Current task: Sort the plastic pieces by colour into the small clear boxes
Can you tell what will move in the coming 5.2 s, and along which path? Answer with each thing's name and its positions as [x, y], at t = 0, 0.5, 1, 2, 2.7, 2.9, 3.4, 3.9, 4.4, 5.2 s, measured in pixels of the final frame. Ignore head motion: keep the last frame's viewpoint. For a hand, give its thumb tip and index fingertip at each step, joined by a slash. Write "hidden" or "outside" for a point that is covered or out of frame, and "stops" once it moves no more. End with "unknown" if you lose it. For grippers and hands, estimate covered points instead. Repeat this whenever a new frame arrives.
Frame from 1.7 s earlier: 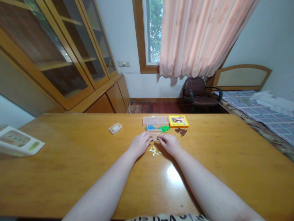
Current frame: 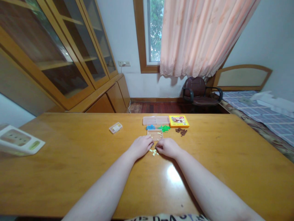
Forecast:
left hand: [152, 143]/[152, 144] [148, 138]/[151, 135] [151, 146]/[151, 147] [155, 146]/[155, 145] [152, 142]/[151, 143] [150, 137]/[150, 137] [152, 152]/[151, 150] [152, 147]/[151, 148] [149, 137]/[150, 135] [152, 144]/[154, 144]
right hand: [158, 148]/[157, 149] [158, 148]/[157, 149] [158, 146]/[158, 148] [159, 141]/[159, 143] [157, 151]/[154, 150] [156, 150]/[154, 151] [158, 148]/[157, 149] [158, 147]/[157, 148] [158, 147]/[156, 148] [159, 144]/[158, 145]

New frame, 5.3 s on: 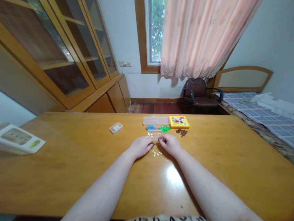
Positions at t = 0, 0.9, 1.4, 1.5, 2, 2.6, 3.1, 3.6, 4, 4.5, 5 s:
left hand: [153, 144]/[154, 145] [159, 151]/[159, 151] [153, 141]/[152, 141] [149, 137]/[150, 136] [152, 142]/[154, 142] [153, 143]/[154, 144] [153, 142]/[154, 143] [153, 145]/[154, 145] [153, 145]/[152, 147] [153, 143]/[153, 141] [155, 150]/[155, 151]
right hand: [160, 141]/[159, 141] [162, 139]/[159, 137] [161, 139]/[159, 137] [161, 140]/[158, 139] [158, 151]/[152, 152] [155, 150]/[154, 152] [161, 139]/[159, 138] [158, 145]/[155, 145] [158, 144]/[157, 147] [158, 142]/[158, 144] [159, 141]/[158, 144]

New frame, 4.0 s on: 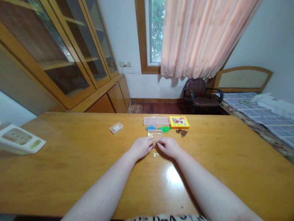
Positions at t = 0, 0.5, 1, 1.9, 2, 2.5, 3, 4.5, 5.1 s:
pale yellow plastic pieces: [156, 154] [156, 154] [157, 152] [153, 151] [154, 151] [154, 151] [153, 150] [152, 136] [152, 136]
left hand: [153, 145]/[152, 147] [153, 143]/[153, 141] [155, 150]/[155, 151] [152, 148]/[153, 148] [152, 150]/[154, 150] [152, 150]/[153, 151] [152, 150]/[151, 151] [151, 141]/[147, 127] [151, 141]/[147, 126]
right hand: [158, 144]/[157, 147] [159, 142]/[158, 144] [159, 141]/[158, 144] [157, 153]/[156, 151] [158, 155]/[156, 151] [159, 152]/[157, 152] [159, 149]/[158, 151] [159, 144]/[160, 146] [159, 148]/[157, 150]

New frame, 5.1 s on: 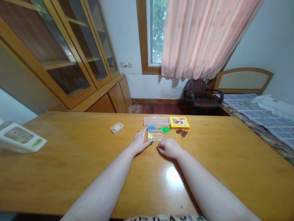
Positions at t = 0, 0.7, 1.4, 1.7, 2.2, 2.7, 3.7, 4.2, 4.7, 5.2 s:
small clear plastic box: [156, 136] [156, 136] [159, 139] [159, 139] [157, 136] [156, 136] [157, 137] [156, 137] [152, 135] [137, 129]
pale yellow plastic pieces: [153, 136] [153, 136] [156, 140] [156, 141] [158, 139] [156, 137] hidden hidden [152, 134] [137, 128]
left hand: [152, 141]/[147, 126] [152, 142]/[149, 127] [154, 145]/[151, 128] [154, 144]/[151, 127] [151, 137]/[147, 126] [152, 139]/[151, 129] [154, 142]/[153, 136] [154, 142]/[154, 137] [152, 139]/[150, 129] [137, 132]/[133, 126]
right hand: [159, 148]/[157, 150] [163, 137]/[161, 136] [163, 134]/[167, 125] [163, 134]/[168, 125] [158, 143]/[160, 131] [160, 140]/[159, 133] [161, 140]/[159, 136] stops

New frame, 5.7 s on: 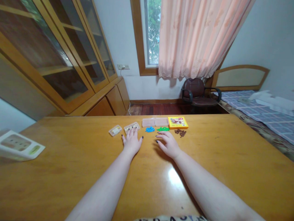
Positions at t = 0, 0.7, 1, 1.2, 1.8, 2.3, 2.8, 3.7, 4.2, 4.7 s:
small clear plastic box: [148, 122] [148, 122] [149, 122] [148, 122] [149, 124] [152, 134] [156, 143] [155, 140] [158, 137] [156, 140]
pile of blue plastic pieces: [150, 130] [150, 130] [150, 130] [150, 130] [152, 131] [155, 141] [156, 151] [155, 152] [156, 154] [157, 156]
left hand: [141, 137]/[137, 129] [154, 135]/[151, 125] [155, 134]/[152, 125] [155, 134]/[152, 125] [156, 133]/[153, 124] [157, 145]/[155, 133] [156, 151]/[155, 138] [158, 164]/[149, 148] [165, 170]/[166, 152] [150, 143]/[145, 131]
right hand: [158, 141]/[156, 138] [162, 136]/[160, 133] [163, 135]/[160, 133] [163, 135]/[160, 133] [163, 135]/[161, 133] [163, 135]/[161, 133] [161, 136]/[159, 134] [156, 143]/[155, 136] [158, 138]/[158, 133] [157, 144]/[156, 137]

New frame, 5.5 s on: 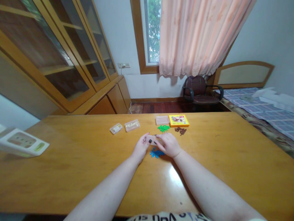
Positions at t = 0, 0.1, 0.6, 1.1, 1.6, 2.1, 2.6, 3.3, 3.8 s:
left hand: [151, 140]/[150, 134] [151, 139]/[150, 135] [151, 138]/[152, 137] [153, 139]/[152, 137] [153, 141]/[149, 132] [151, 143]/[149, 131] [150, 146]/[148, 129] [150, 139]/[148, 130] [148, 139]/[149, 133]
right hand: [157, 142]/[156, 137] [157, 141]/[156, 138] [157, 139]/[157, 133] [158, 136]/[159, 131] [160, 137]/[157, 135] [168, 131]/[165, 127] [164, 132]/[160, 127] [161, 135]/[159, 129] [161, 136]/[159, 131]

